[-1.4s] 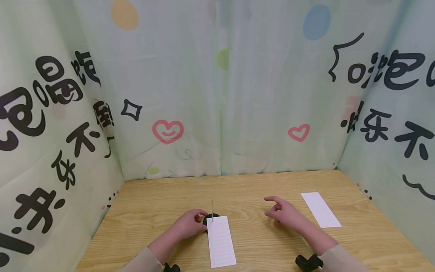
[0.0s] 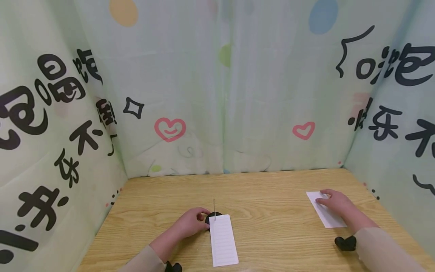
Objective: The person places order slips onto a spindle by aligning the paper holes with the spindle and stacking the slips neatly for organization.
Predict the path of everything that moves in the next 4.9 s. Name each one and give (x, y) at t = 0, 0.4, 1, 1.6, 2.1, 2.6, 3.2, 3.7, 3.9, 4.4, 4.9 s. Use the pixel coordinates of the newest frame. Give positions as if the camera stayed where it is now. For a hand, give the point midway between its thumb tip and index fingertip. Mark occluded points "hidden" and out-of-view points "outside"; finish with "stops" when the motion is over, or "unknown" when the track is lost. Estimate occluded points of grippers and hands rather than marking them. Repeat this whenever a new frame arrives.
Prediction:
white paper order slip: (326, 209) (328, 209) (326, 211) (323, 215) (323, 216) (318, 219) (299, 215) (280, 215) (273, 215) (255, 216) (239, 216)
right hand: (322, 194) (324, 195) (323, 199) (323, 199) (322, 201) (322, 198) (306, 196) (289, 194) (281, 194) (264, 193) (248, 192)

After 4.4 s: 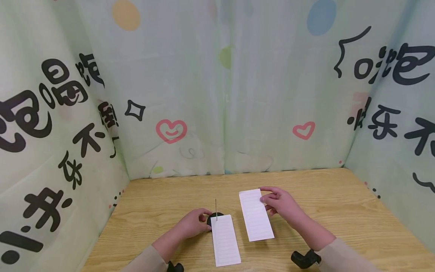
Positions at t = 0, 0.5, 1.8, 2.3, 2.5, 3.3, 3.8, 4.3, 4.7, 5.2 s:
white paper order slip: (256, 215) (240, 216) (227, 219) (224, 220) (224, 220) (224, 220) (222, 221) (223, 222) (223, 226) (222, 231)
left hand: (218, 219) (218, 219) (222, 196) (222, 196) (222, 196) (220, 196) (220, 197) (221, 197) (219, 202) (220, 207)
right hand: (265, 193) (249, 192) (237, 195) (236, 195) (236, 195) (236, 196) (234, 197) (234, 198) (233, 203) (235, 211)

